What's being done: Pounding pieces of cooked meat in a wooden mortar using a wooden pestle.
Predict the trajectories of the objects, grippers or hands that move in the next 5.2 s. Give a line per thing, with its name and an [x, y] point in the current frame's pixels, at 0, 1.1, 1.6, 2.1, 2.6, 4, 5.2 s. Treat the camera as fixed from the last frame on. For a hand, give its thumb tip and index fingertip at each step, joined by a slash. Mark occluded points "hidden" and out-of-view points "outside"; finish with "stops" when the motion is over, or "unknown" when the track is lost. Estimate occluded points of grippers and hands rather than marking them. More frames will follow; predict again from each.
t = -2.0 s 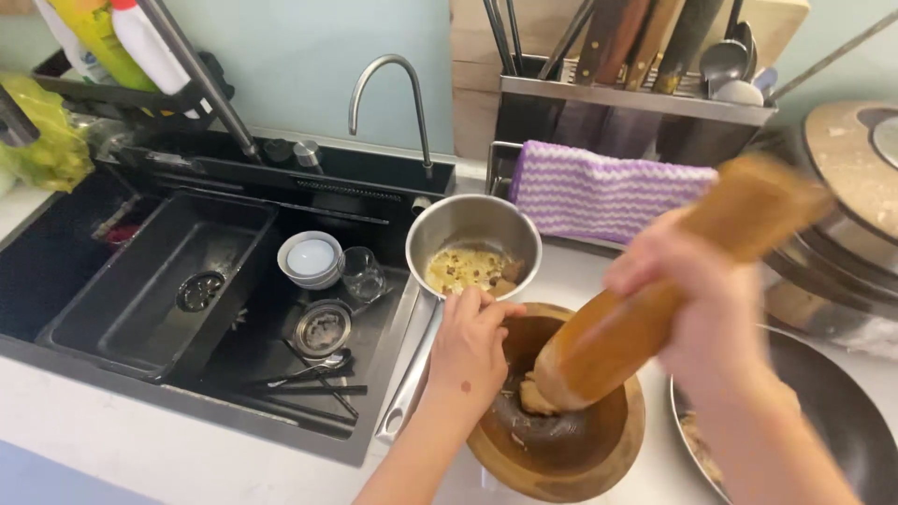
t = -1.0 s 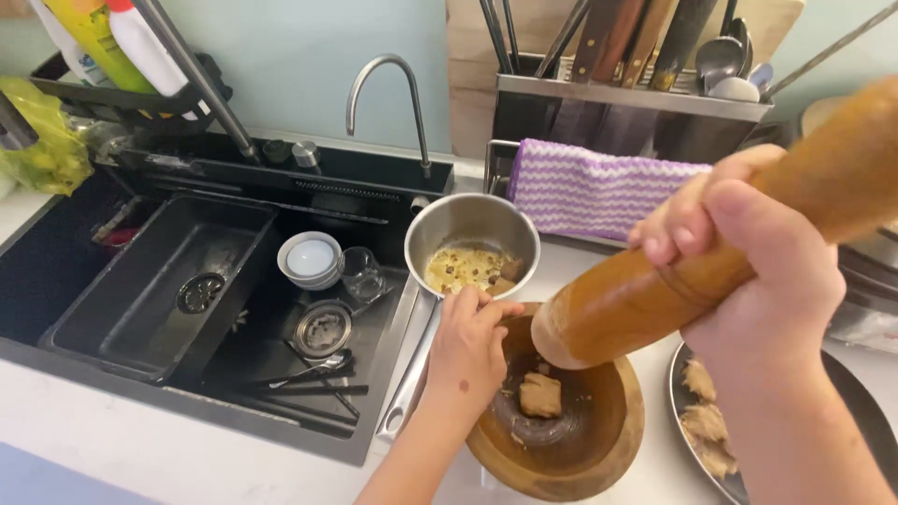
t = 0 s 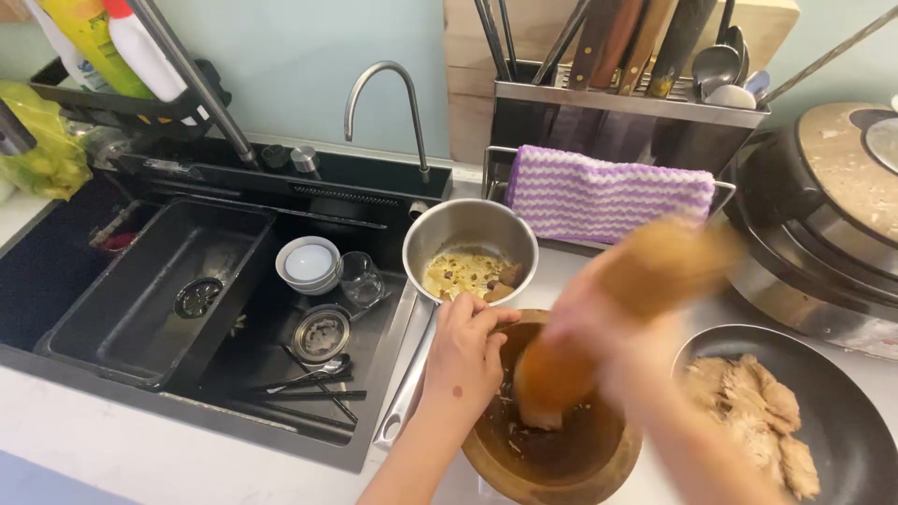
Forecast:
wooden pestle: [617, 323] [691, 303] [744, 294] [782, 320] [781, 301] [692, 372] [675, 371]
piece of cooked meat: [540, 417] [540, 417] [552, 407] [564, 404] [566, 359] hidden [580, 361]
left hand: [498, 338]/[513, 319] [496, 338]/[511, 317] [535, 393]/[536, 379] [548, 415]/[540, 403] [539, 348]/[543, 346] [560, 427]/[542, 409] [554, 352]/[552, 344]
right hand: [583, 294]/[596, 287] [661, 282]/[660, 283] [747, 264]/[739, 284] [797, 283]/[781, 309] [719, 272]/[730, 261] [601, 330]/[620, 324] [609, 355]/[611, 332]

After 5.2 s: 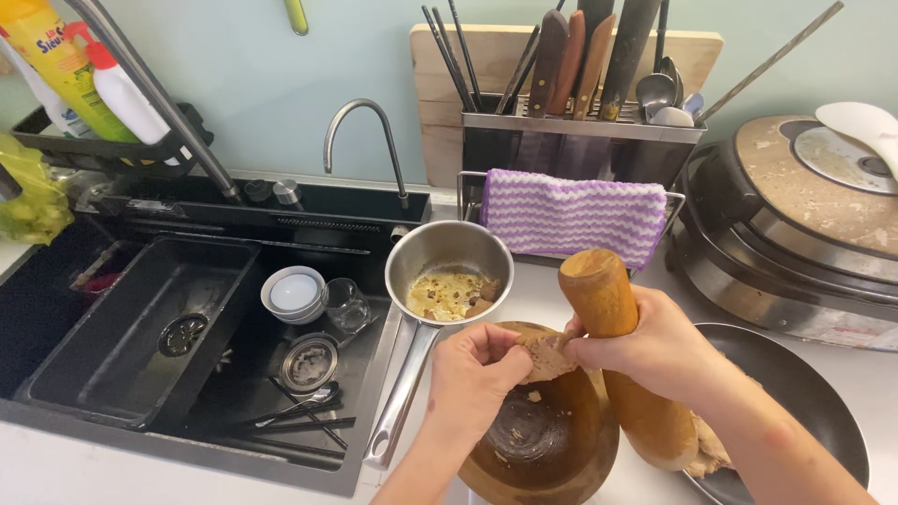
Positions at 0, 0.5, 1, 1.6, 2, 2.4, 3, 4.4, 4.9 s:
wooden pestle: [631, 362] [628, 369] [622, 382] [707, 235] [593, 321] [607, 325] [670, 272] [596, 331] [690, 279]
piece of cooked meat: [544, 356] [544, 363] [533, 389] [509, 415] [497, 383] stops
left hand: [526, 354]/[523, 347] [528, 364]/[523, 356] [517, 395]/[515, 383] [488, 384]/[496, 375] [459, 364]/[482, 337] [470, 359]/[477, 331] [466, 359]/[482, 339] [471, 361]/[482, 341] [538, 426]/[519, 389]
right hand: [574, 352]/[575, 331] [568, 357]/[574, 342] [561, 376]/[562, 362] [628, 242]/[647, 235] [571, 309]/[582, 297] [588, 302]/[597, 297] [669, 240]/[675, 252] [583, 312]/[595, 306] [716, 234]/[709, 266]

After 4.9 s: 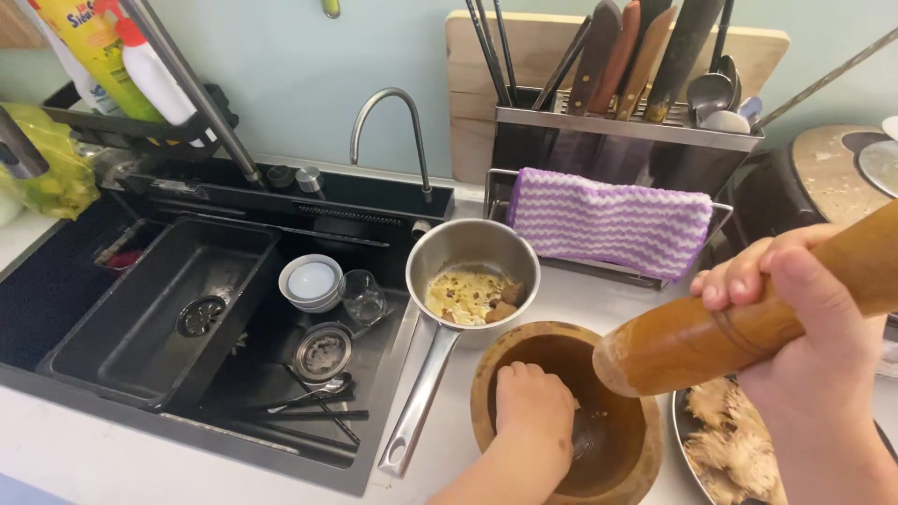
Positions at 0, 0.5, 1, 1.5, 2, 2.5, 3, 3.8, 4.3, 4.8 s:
wooden pestle: [758, 309] [767, 303] [720, 271] [699, 280] [592, 342] [628, 344] [685, 316] [619, 352] [688, 321] [725, 335]
left hand: [562, 444]/[542, 403] [535, 367]/[538, 346] [496, 365]/[518, 339] [495, 361]/[501, 330] [495, 360]/[495, 329] [496, 365]/[496, 335] stops
right hand: [794, 261]/[781, 295] [856, 225]/[842, 270] [707, 229]/[707, 238] [677, 248]/[682, 254] [582, 299]/[599, 293] [609, 305]/[619, 296] [665, 298]/[670, 294] [599, 325]/[611, 315] [669, 301]/[671, 309] [724, 306]/[722, 320]

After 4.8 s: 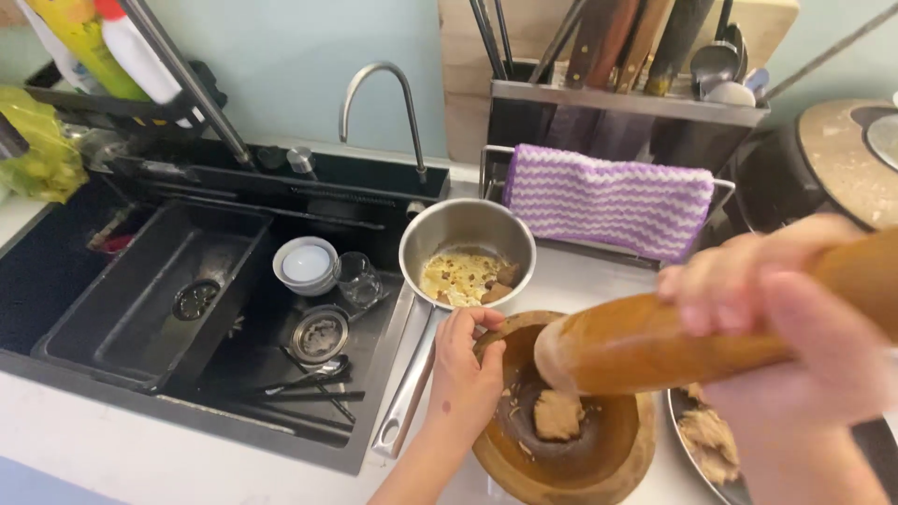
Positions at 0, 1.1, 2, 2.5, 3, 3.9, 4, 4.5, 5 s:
wooden pestle: [737, 325] [660, 364] [777, 337] [787, 342] [718, 326] [722, 303] [731, 313] [608, 372] [661, 356]
piece of cooked meat: [557, 414] hidden [575, 417] [574, 413] [560, 430] stops
left hand: [498, 348]/[494, 323] [497, 350]/[496, 332] [544, 430]/[539, 410] [546, 413]/[537, 403] [523, 352]/[539, 335] [503, 344]/[511, 328] stops
right hand: [737, 294]/[733, 308] [645, 347]/[648, 345] [833, 303]/[824, 330] [848, 300]/[834, 329] [692, 298]/[693, 303] [733, 267]/[728, 280] [718, 283]/[713, 289] [617, 334]/[624, 340] [644, 330]/[653, 337]

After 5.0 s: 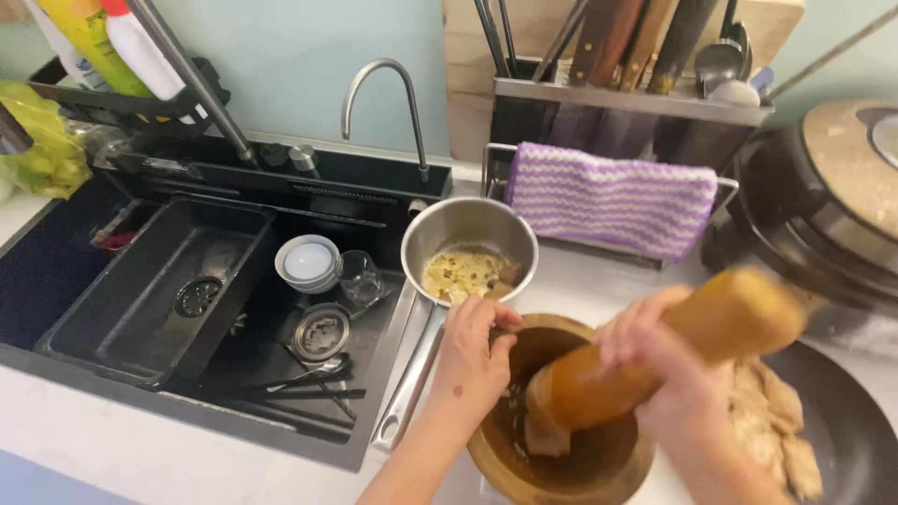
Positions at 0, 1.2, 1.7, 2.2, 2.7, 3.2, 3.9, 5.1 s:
wooden pestle: [659, 353] [626, 374] [640, 341] [677, 314] [731, 314] [776, 325] [802, 329] [638, 316]
piece of cooked meat: [547, 436] [547, 436] [547, 436] [547, 436] [547, 436] [576, 419] [573, 394] [547, 392]
left hand: [505, 340]/[509, 326] [506, 341]/[510, 338] [507, 341]/[511, 337] [508, 338]/[510, 334] [516, 324]/[519, 321] [556, 406]/[558, 384] [542, 362]/[552, 356] [508, 336]/[517, 315]
right hand: [643, 328]/[652, 335] [603, 362]/[617, 356] [626, 321]/[637, 328] [639, 297]/[649, 299] [782, 269]/[768, 298] [866, 274]/[848, 314] outside/[885, 319] [623, 288]/[642, 278]

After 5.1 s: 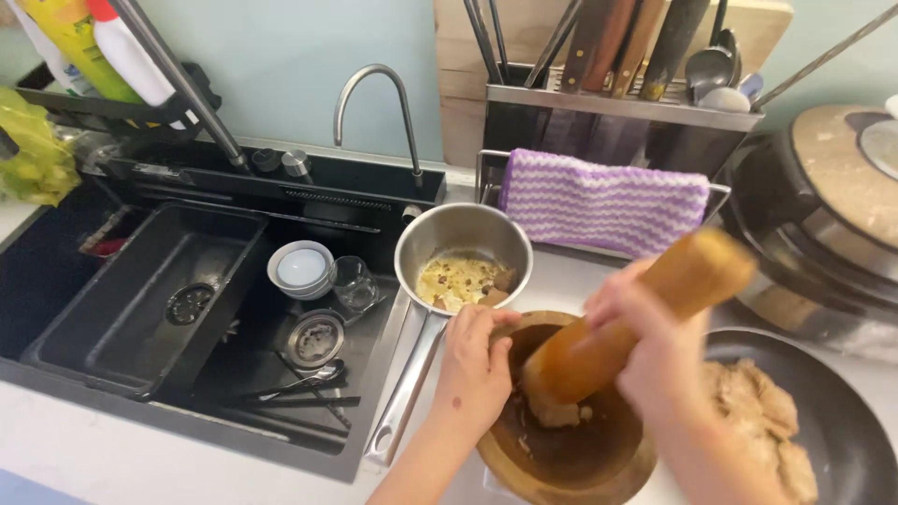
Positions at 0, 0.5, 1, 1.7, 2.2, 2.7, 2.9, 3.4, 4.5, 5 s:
wooden pestle: [631, 323] [705, 303] [725, 302] [625, 330] [708, 296] [733, 303] [630, 342] [641, 316] [751, 312] [772, 326]
piece of cooked meat: [554, 408] [554, 408] [554, 408] [554, 408] [554, 408] [554, 408] [554, 408] [554, 408] [557, 437] [564, 403]
left hand: [502, 343]/[511, 322] [501, 343]/[510, 325] [501, 341]/[509, 325] [501, 342]/[507, 325] [499, 342]/[506, 325] [501, 343]/[507, 326] [501, 342]/[507, 325] [501, 345]/[506, 329] [530, 431]/[533, 411] [540, 391]/[538, 385]
right hand: [617, 295]/[635, 284] [674, 265]/[673, 272] [746, 254]/[733, 282] [620, 292]/[620, 296] [691, 256]/[689, 280] [788, 244]/[770, 272] [635, 289]/[638, 294] [639, 266]/[639, 273] [786, 261]/[779, 286] [800, 279]/[794, 305]

